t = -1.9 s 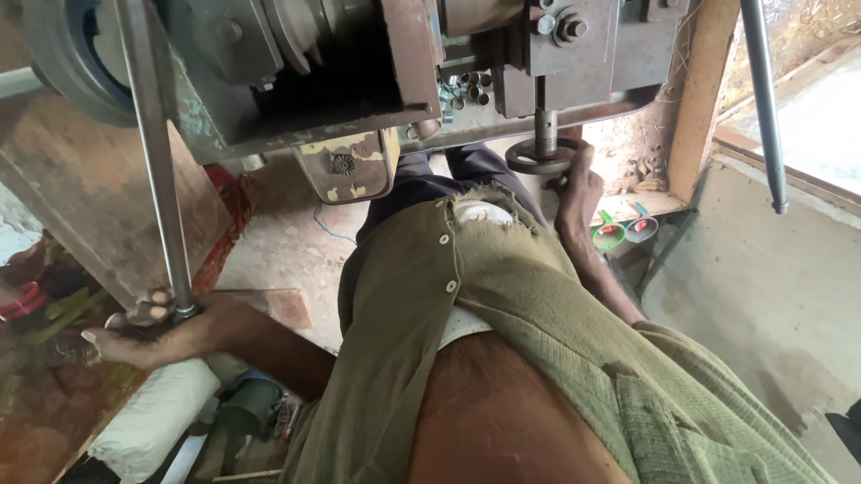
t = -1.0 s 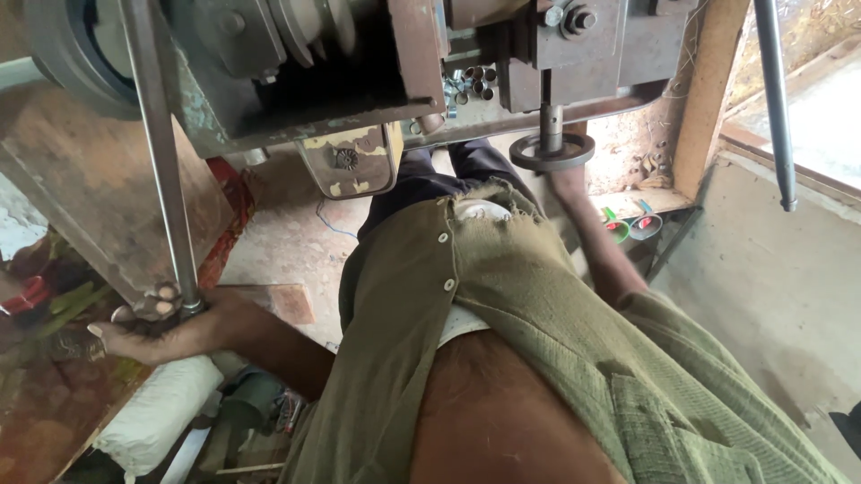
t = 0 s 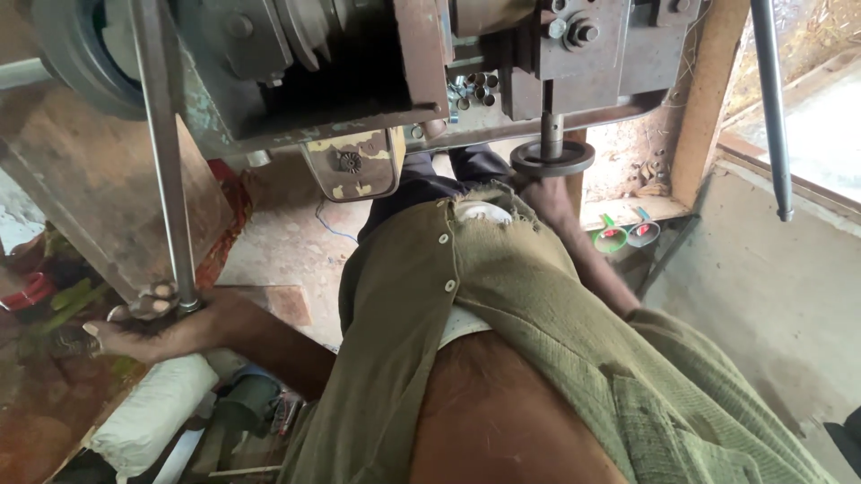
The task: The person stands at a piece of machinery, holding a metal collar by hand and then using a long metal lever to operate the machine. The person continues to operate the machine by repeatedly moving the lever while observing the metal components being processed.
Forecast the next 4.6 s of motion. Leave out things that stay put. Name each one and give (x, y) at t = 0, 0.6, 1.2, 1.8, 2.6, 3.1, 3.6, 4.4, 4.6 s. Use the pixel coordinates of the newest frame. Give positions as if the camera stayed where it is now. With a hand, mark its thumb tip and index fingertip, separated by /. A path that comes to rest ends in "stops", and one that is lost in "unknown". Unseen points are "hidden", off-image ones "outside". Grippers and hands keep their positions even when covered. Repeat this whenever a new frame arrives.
left hand: (160, 282)/(103, 332) (147, 311)/(101, 328) (159, 292)/(106, 337) (147, 304)/(88, 332) (151, 286)/(96, 328) (130, 328)/(91, 327) (142, 320)/(95, 332) (149, 295)/(100, 328) (147, 299)/(98, 328)
right hand: (531, 162)/(526, 164) (621, 155)/(579, 184) (561, 164)/(555, 162) (538, 172)/(534, 171) (616, 157)/(569, 167) (553, 164)/(540, 186) (524, 178)/(524, 172) (531, 165)/(528, 162) (597, 158)/(561, 170)

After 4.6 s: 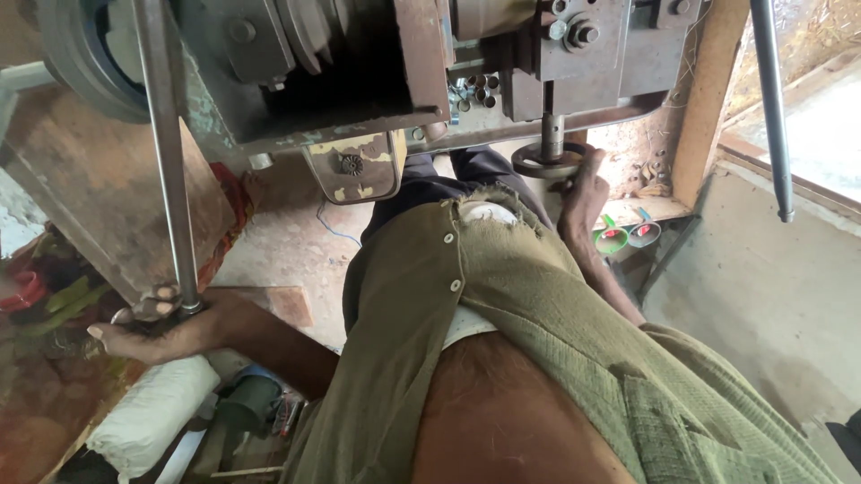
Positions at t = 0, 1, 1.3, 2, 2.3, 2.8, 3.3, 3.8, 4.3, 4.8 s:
long steel lever: (170, 161) (176, 167) (188, 168) (172, 165) (172, 166) (180, 167) (174, 167) stops
left hand: (146, 301)/(97, 331) (153, 295)/(101, 333) (187, 290)/(127, 331) (153, 287)/(95, 332) (158, 286)/(98, 333) (152, 308)/(102, 333) (158, 290)/(109, 336) (170, 281)/(115, 333) (162, 284)/(108, 333) (152, 290)/(105, 334)
right hand: (598, 158)/(562, 169) (565, 183)/(553, 178) (536, 158)/(530, 154) (547, 169)/(535, 165) (617, 156)/(573, 178) (566, 161)/(547, 172) (531, 182)/(520, 187) (550, 185)/(544, 180) (598, 157)/(565, 160) (620, 148)/(575, 163)

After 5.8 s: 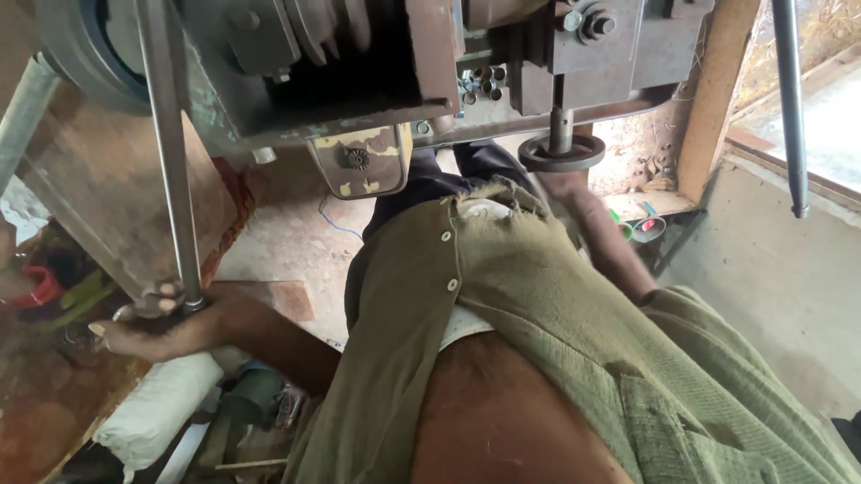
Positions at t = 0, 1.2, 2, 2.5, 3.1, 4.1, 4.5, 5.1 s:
left hand: (170, 278)/(101, 333) (147, 300)/(97, 332) (165, 291)/(115, 321) (141, 315)/(94, 331) (153, 292)/(104, 325) (164, 298)/(124, 329) (154, 285)/(107, 329) (149, 298)/(98, 334)
right hand: (530, 158)/(528, 154) (616, 142)/(572, 159) (540, 153)/(534, 150) (558, 157)/(557, 151) (625, 147)/(576, 153) (523, 159)/(524, 159) (549, 178)/(535, 169) (610, 143)/(571, 144)

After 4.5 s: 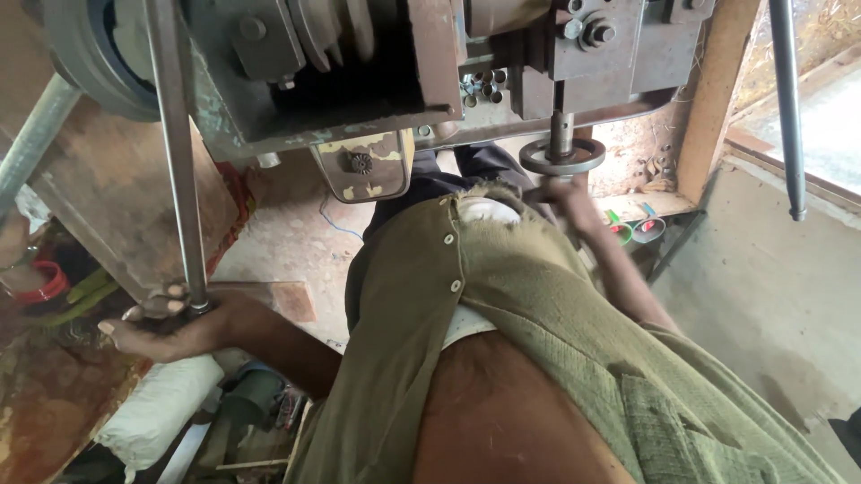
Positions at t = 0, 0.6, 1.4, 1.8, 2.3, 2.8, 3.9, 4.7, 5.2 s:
left hand: (158, 287)/(111, 331) (152, 300)/(102, 335) (130, 330)/(128, 314) (184, 288)/(130, 331) (146, 307)/(117, 319) (137, 329)/(127, 313) (181, 283)/(123, 332) (163, 292)/(116, 331) (129, 331)/(145, 308)
right hand: (551, 181)/(537, 172) (613, 148)/(573, 148) (539, 160)/(535, 163) (530, 163)/(529, 159) (571, 173)/(568, 156) (619, 154)/(578, 153) (537, 178)/(529, 174) (535, 163)/(533, 160) (633, 147)/(586, 168)

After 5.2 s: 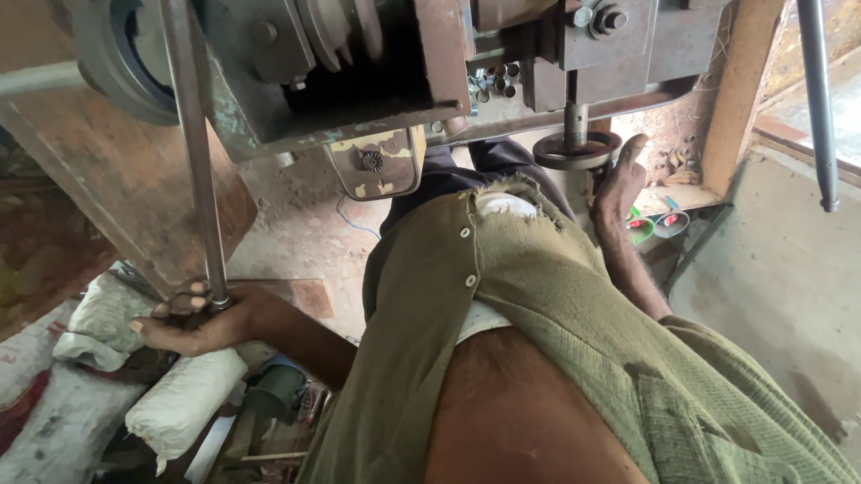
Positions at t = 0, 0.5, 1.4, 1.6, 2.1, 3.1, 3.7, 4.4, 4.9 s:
left hand: (147, 333)/(162, 311) (168, 313)/(144, 322) (171, 301)/(146, 314) (160, 334)/(152, 320) (145, 334)/(163, 313) (186, 291)/(139, 331) (183, 286)/(134, 333) (144, 337)/(151, 307) (165, 321)/(130, 322)
right hand: (646, 142)/(597, 166) (537, 162)/(538, 164) (571, 177)/(562, 161) (550, 168)/(550, 160) (642, 145)/(594, 156) (551, 175)/(550, 168) (581, 172)/(568, 171) (642, 147)/(589, 157) (551, 155)/(547, 164)

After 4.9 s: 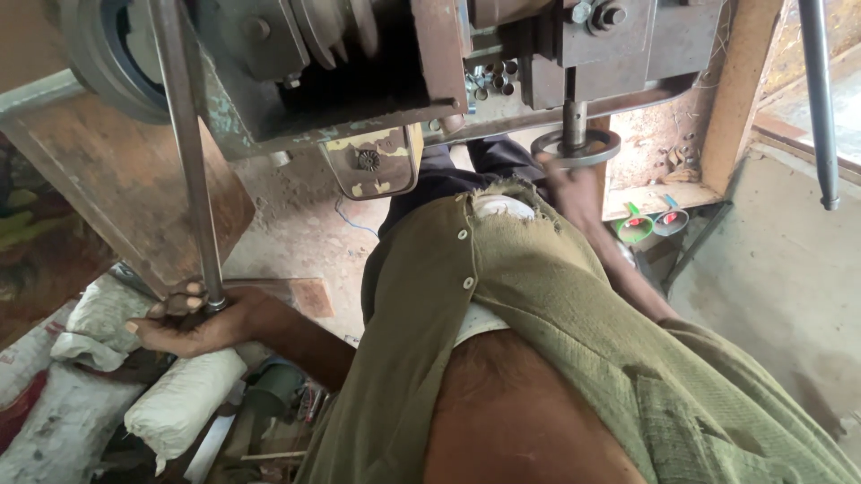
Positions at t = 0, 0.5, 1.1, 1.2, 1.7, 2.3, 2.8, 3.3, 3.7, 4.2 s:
left hand: (163, 320)/(128, 321) (189, 287)/(138, 323) (160, 313)/(129, 328) (140, 335)/(148, 318) (144, 337)/(148, 318) (154, 332)/(149, 315) (201, 285)/(148, 317) (167, 304)/(131, 327) (167, 314)/(143, 324) (136, 339)/(165, 315)
right hand: (552, 154)/(548, 162) (538, 172)/(540, 167) (590, 160)/(584, 153) (562, 156)/(568, 145) (642, 144)/(594, 149) (547, 160)/(546, 173) (540, 160)/(538, 162) (588, 174)/(577, 163) (599, 150)/(576, 162) (643, 135)/(593, 150)

